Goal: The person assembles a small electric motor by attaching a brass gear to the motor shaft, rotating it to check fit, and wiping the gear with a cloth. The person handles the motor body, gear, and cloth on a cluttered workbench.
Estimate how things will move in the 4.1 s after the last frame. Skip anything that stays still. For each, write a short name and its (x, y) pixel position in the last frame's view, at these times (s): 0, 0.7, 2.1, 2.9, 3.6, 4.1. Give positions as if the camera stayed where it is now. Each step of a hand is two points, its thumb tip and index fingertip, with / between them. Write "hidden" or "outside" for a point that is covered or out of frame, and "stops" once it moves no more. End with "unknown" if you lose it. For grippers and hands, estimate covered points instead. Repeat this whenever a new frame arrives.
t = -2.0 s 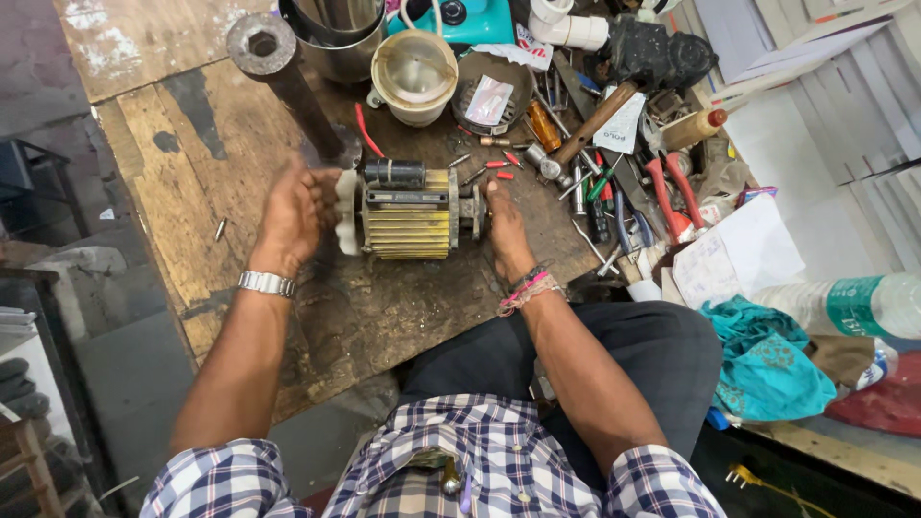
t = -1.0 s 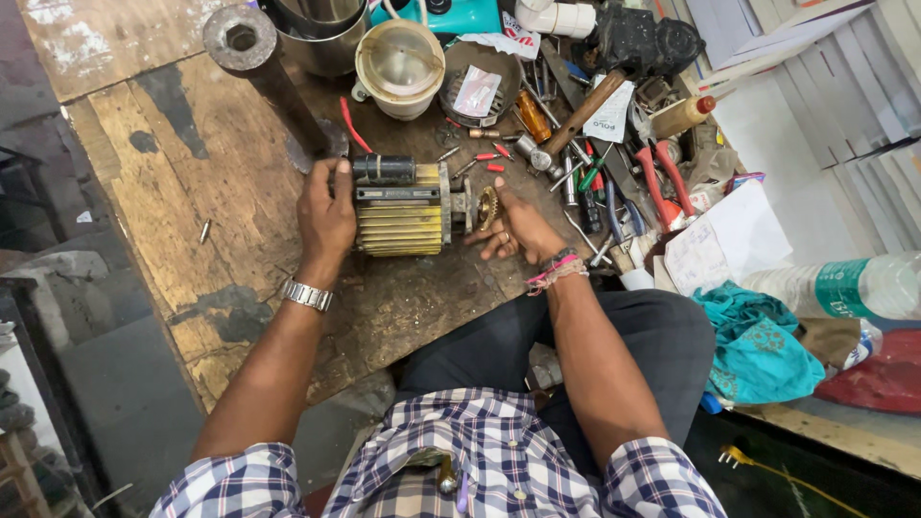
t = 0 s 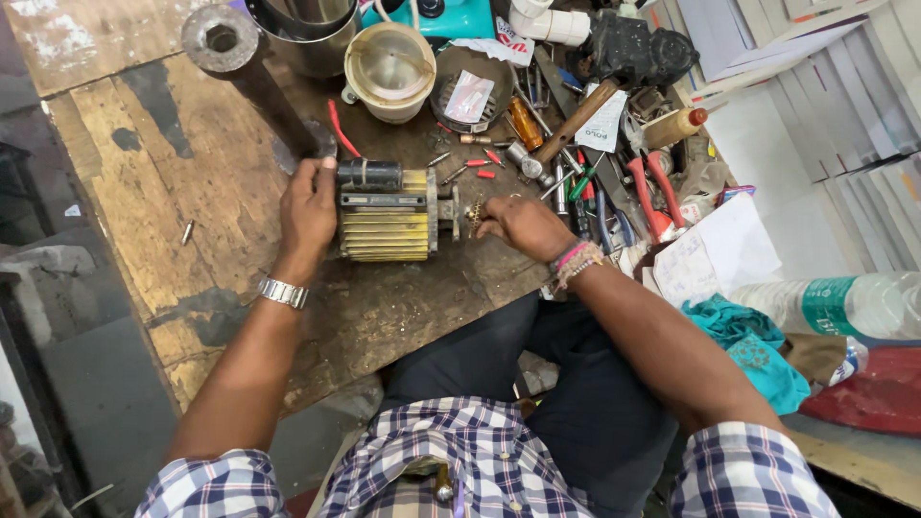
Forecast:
right hand: (482, 230)/(492, 215) (484, 213)/(492, 221) (476, 246)/(468, 179) (484, 239)/(472, 190) (478, 195)/(475, 222) (477, 175)/(477, 236)

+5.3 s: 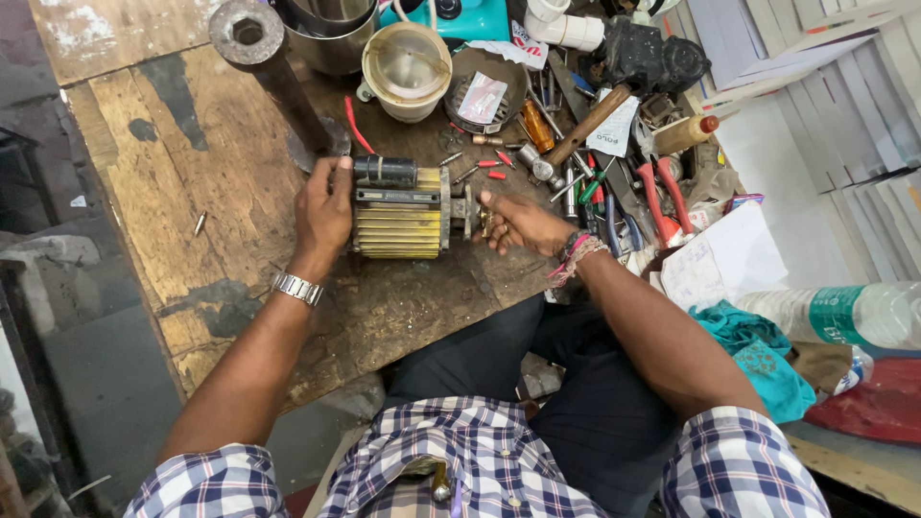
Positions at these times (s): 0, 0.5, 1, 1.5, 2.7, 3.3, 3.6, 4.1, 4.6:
brass gear: (484, 216) (488, 214) (496, 218) (520, 219) (494, 218) (483, 217) stops
right hand: (480, 193)/(480, 203) (504, 184)/(490, 213) (493, 219)/(487, 199) (531, 236)/(519, 191) (498, 224)/(493, 212) (489, 214)/(484, 209) (489, 210)/(484, 215) (493, 218)/(488, 209) (492, 212)/(489, 223)

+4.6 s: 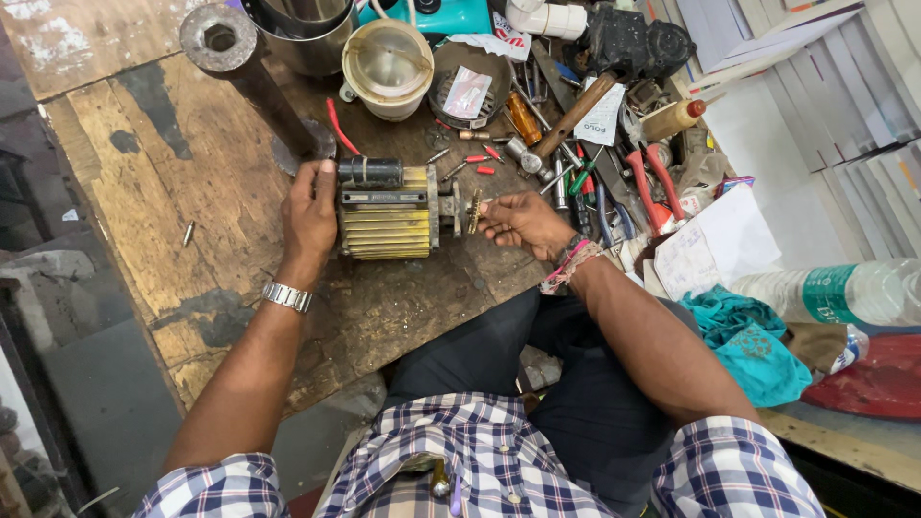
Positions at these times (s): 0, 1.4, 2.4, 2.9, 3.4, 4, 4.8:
left hand: (328, 164)/(334, 169) (330, 164)/(337, 170) (332, 158)/(339, 172) (331, 158)/(338, 169) (332, 159)/(339, 171) (327, 161)/(340, 172) (318, 132)/(351, 154)
right hand: (482, 207)/(480, 218) (480, 206)/(476, 213) (480, 214)/(477, 211) (487, 230)/(470, 182) (473, 247)/(468, 189) (473, 237)/(469, 177) (468, 244)/(467, 188)

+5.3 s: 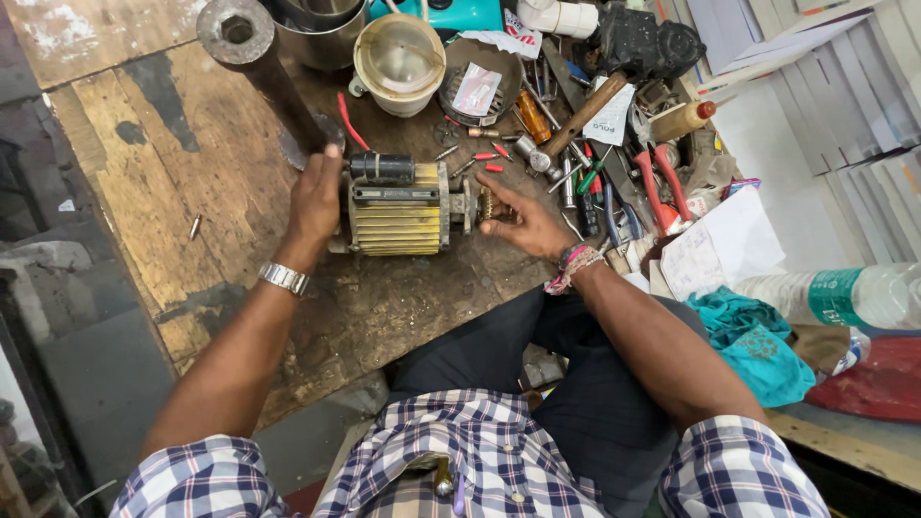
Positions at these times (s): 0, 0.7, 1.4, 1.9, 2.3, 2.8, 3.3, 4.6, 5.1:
brass gear: (486, 206) (486, 211) (485, 209) (488, 211) (532, 172) (569, 163) (551, 164) (520, 144) (488, 189)
left hand: (331, 149)/(341, 169) (343, 207)/(334, 162) (333, 132)/(354, 157) (349, 221)/(333, 162) (348, 220)/(331, 164) (341, 213)/(330, 167) (325, 176)/(331, 160) (331, 141)/(338, 163) (331, 136)/(334, 159)
right hand: (479, 236)/(478, 175) (480, 181)/(481, 219) (476, 240)/(474, 174) (484, 180)/(485, 214) (553, 149)/(504, 154) (606, 141)/(532, 127) (580, 151)/(525, 129) (526, 185)/(532, 109) (484, 185)/(477, 195)

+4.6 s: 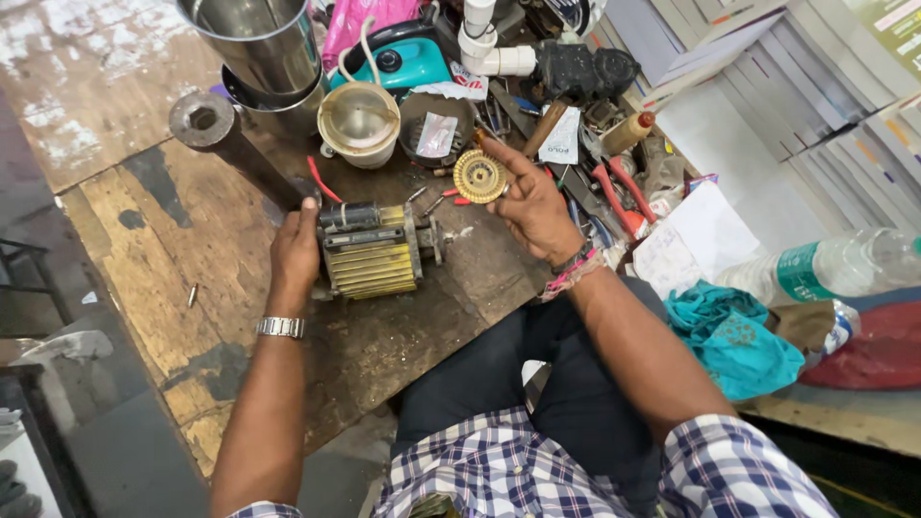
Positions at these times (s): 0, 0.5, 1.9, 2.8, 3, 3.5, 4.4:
brass gear: (479, 177) (463, 223) (457, 237) stops
left hand: (309, 200)/(320, 219) (307, 195)/(315, 216) (286, 238)/(308, 209) (299, 222)/(322, 213) (303, 230)/(319, 209) (289, 184)/(311, 201) (264, 260)/(287, 285)
right hand: (491, 213)/(484, 144) (459, 220)/(455, 230) (461, 243)/(463, 240) (451, 176)/(417, 182) (451, 174)/(417, 187) (460, 171)/(416, 186) (446, 171)/(418, 191)

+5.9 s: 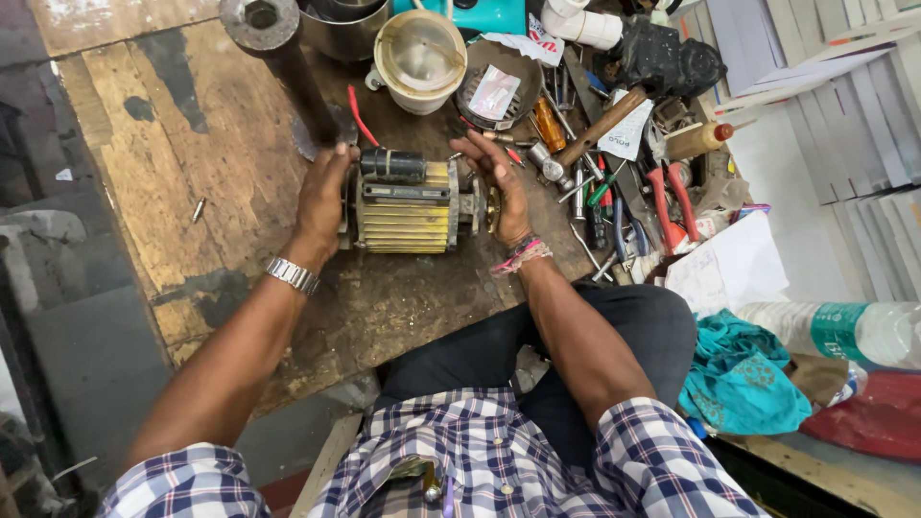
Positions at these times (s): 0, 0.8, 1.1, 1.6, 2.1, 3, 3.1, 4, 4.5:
left hand: (342, 141)/(362, 148) (340, 231)/(339, 179) (263, 196)/(289, 208) (339, 204)/(342, 166) (285, 126)/(321, 132) (329, 250)/(314, 233) (314, 228)/(307, 211) (285, 172)/(314, 160) (248, 168)/(291, 144)
right hand: (501, 161)/(468, 128) (476, 134)/(453, 155) (483, 129)/(454, 156) (483, 130)/(454, 154) (481, 126)/(451, 156) (483, 129)/(451, 159) (485, 129)/(453, 159) (491, 129)/(458, 154) (496, 134)/(463, 143)

